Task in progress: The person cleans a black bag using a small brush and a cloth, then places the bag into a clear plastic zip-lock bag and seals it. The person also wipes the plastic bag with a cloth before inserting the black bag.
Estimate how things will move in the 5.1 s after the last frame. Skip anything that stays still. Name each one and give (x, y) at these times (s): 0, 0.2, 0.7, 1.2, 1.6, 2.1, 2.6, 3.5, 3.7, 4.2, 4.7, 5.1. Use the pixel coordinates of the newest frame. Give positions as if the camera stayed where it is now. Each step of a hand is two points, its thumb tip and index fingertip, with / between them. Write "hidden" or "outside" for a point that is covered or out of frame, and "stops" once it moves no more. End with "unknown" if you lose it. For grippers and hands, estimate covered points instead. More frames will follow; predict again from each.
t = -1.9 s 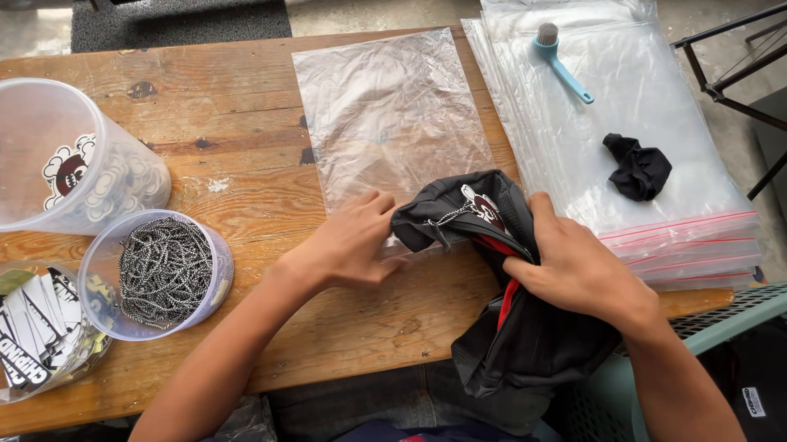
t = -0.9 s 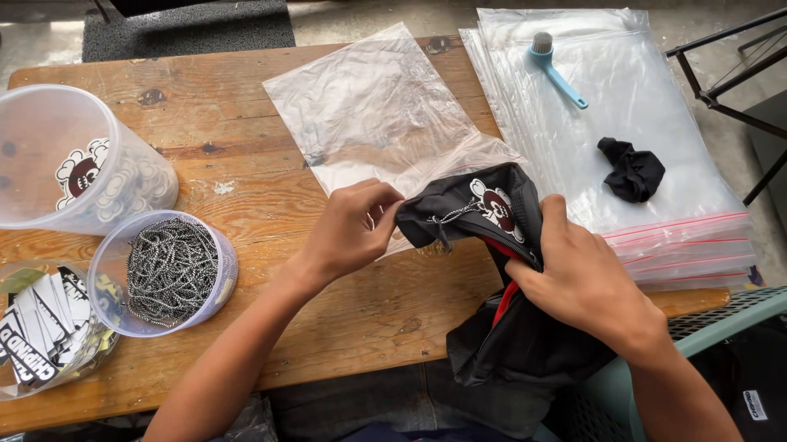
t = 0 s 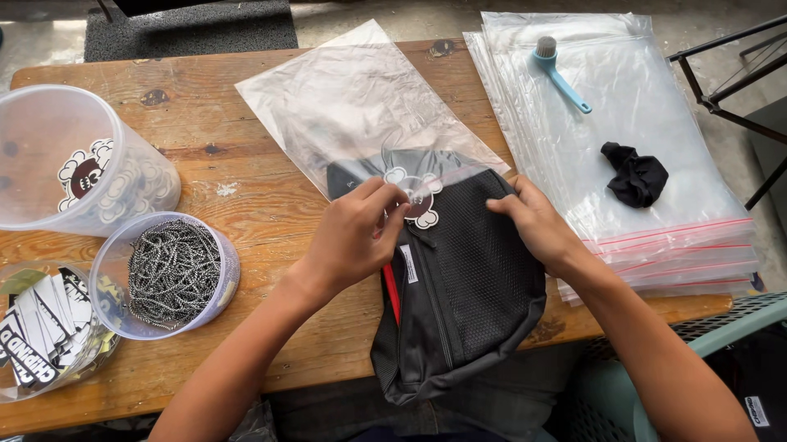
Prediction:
black waist bag with red stripe and skull tag: (449, 273) (446, 271) (443, 265) (432, 257) (430, 248) (428, 232) (430, 224) (425, 205) (420, 217) (422, 222) (424, 204) (420, 194)
clear plastic zip-lock bag: (375, 133) (371, 135) (399, 142) (401, 140) (408, 153) (415, 148) (416, 146) (416, 151) (410, 159) stops
left hand: (404, 210)/(406, 207) (401, 230)/(403, 222) (409, 257)/(387, 216) (377, 252)/(380, 231) (395, 275)/(379, 249) (388, 255)/(388, 241) (394, 300)/(377, 230) (345, 267)/(349, 234) (339, 303)/(354, 235) (372, 288)/(364, 237) (369, 267)/(364, 247) (349, 267)/(355, 249)
right hand: (489, 197)/(493, 201) (489, 208)/(516, 160) (506, 210)/(514, 212) (497, 211)/(512, 210) (489, 226)/(511, 213) (489, 229)/(505, 202) (485, 257)/(502, 206) (498, 238)/(504, 208) (486, 243)/(495, 206) (497, 236)/(500, 208) (464, 286)/(488, 202) (477, 271)/(488, 222)

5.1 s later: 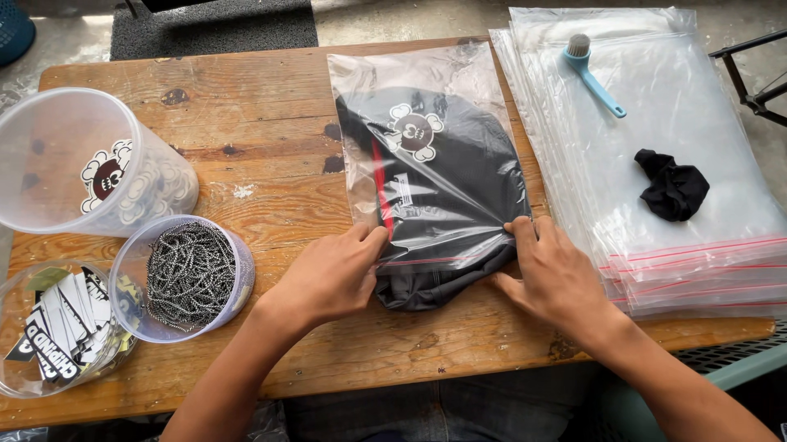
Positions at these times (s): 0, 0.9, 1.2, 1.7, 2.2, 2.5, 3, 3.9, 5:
black waist bag with red stripe and skull tag: (440, 196) (442, 172) (437, 153) (441, 159) stops
left hand: (365, 274)/(372, 255) (409, 293)/(388, 252) (390, 260)/(378, 239) (386, 275)/(374, 266) (461, 286)/(450, 216) (461, 312)/(444, 220) (182, 333)/(180, 302) outside (432, 307)/(450, 246)
right hand: (498, 280)/(512, 229) (523, 239)/(511, 213) (535, 241)/(526, 205) (545, 260)/(534, 249) (464, 253)/(469, 196) (464, 262)/(463, 196) (318, 289)/(307, 267) (64, 376)/(58, 363) (558, 336)/(526, 280)

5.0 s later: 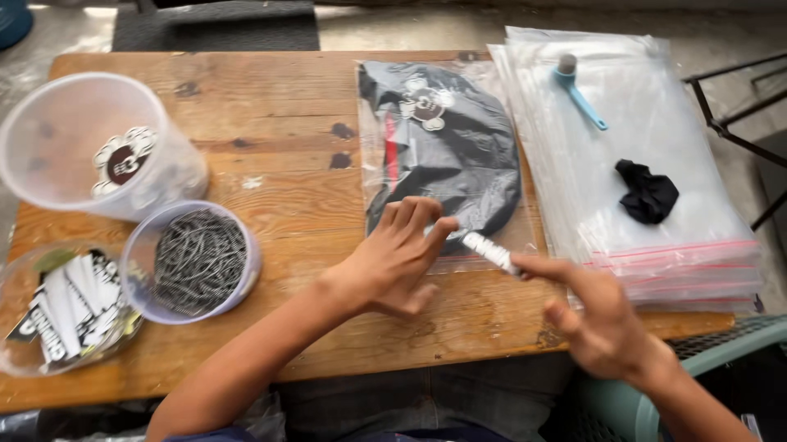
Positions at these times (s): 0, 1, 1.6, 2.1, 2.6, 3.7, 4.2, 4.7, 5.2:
white CHIPIND logo sticker: (489, 252) (458, 175) stops
left hand: (431, 289)/(450, 230) (428, 244)/(429, 236) (422, 260)/(422, 242) (421, 260)/(421, 243) (421, 259)/(421, 245) (424, 273)/(428, 251) (429, 270)/(439, 243) (431, 270)/(440, 246) (435, 265)/(435, 254)
right hand: (548, 306)/(519, 261) (420, 279)/(442, 245) (538, 259)/(541, 251) (546, 246)/(546, 253) (546, 247)/(547, 247) (532, 250)/(535, 257) (529, 250)/(529, 255) (523, 252)/(527, 260) (516, 253)/(518, 258)

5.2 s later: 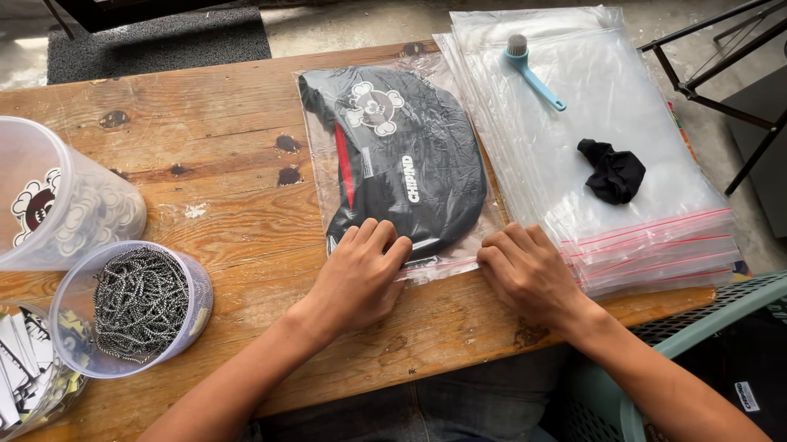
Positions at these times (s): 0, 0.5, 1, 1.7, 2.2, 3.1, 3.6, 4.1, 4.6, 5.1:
right hand: (481, 253)/(483, 258) (478, 255)/(487, 266) (470, 253)/(478, 266) (459, 255)/(462, 260) (446, 258)/(453, 263) (438, 261)/(441, 270) (430, 260)/(439, 267) (422, 264)/(431, 267) (419, 264)/(431, 267) (415, 266)/(422, 269)

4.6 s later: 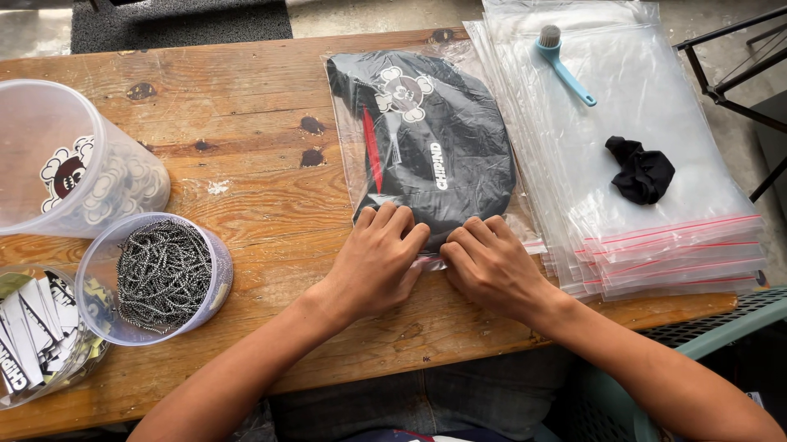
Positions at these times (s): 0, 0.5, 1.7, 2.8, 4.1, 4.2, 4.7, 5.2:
left hand: (420, 263)/(415, 247) (407, 265)/(411, 247) (400, 262)/(400, 247) (399, 260)/(401, 243) (387, 271)/(401, 246) (388, 270)/(402, 245) (383, 276)/(402, 243) (376, 252)/(406, 232)
right hand: (441, 252)/(454, 256) (438, 254)/(444, 258) (422, 256)/(432, 258) (411, 252)/(431, 255) (405, 256)/(418, 256) (401, 259)/(417, 256) (401, 259)/(416, 258) (399, 264)/(405, 260)

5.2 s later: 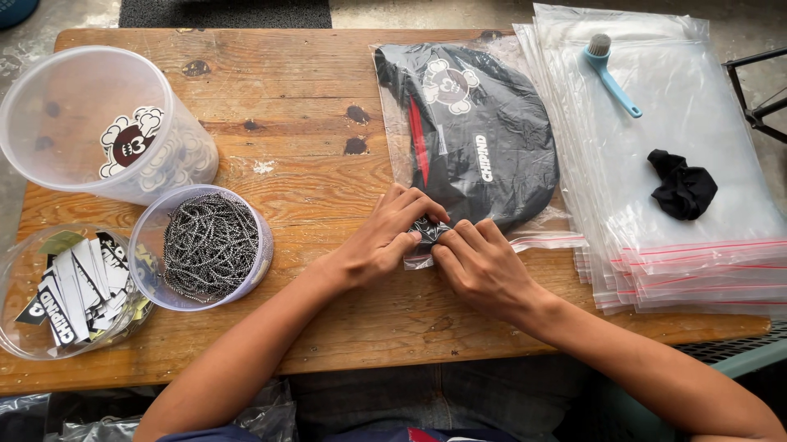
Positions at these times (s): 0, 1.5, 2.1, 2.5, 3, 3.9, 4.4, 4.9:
black waist bag with red stripe and skull tag: (473, 144) (473, 144) (473, 144) (473, 144) (473, 144) (473, 144) (463, 155) (461, 167)
clear plastic zip-lock bag: (476, 149) (476, 147) (476, 148) (477, 147) (478, 146) (479, 145) (462, 164) (455, 181)
white CHIPIND logo sticker: (483, 158) (483, 158) (483, 158) (483, 158) (483, 158) (483, 158) (464, 174) (455, 197)
left hand: (417, 241)/(446, 224) (421, 236)/(446, 225) (420, 236)/(445, 227) (421, 236)/(444, 227) (421, 235)/(444, 226) (421, 235)/(445, 227) (422, 242)/(446, 215) (472, 289)/(442, 264)
right hand: (437, 255)/(442, 253) (432, 253)/(436, 250) (440, 250)/(448, 252) (448, 248)/(457, 255) (455, 248)/(467, 255) (460, 248)/(467, 255) (467, 188)/(464, 187) (484, 88)/(504, 84)

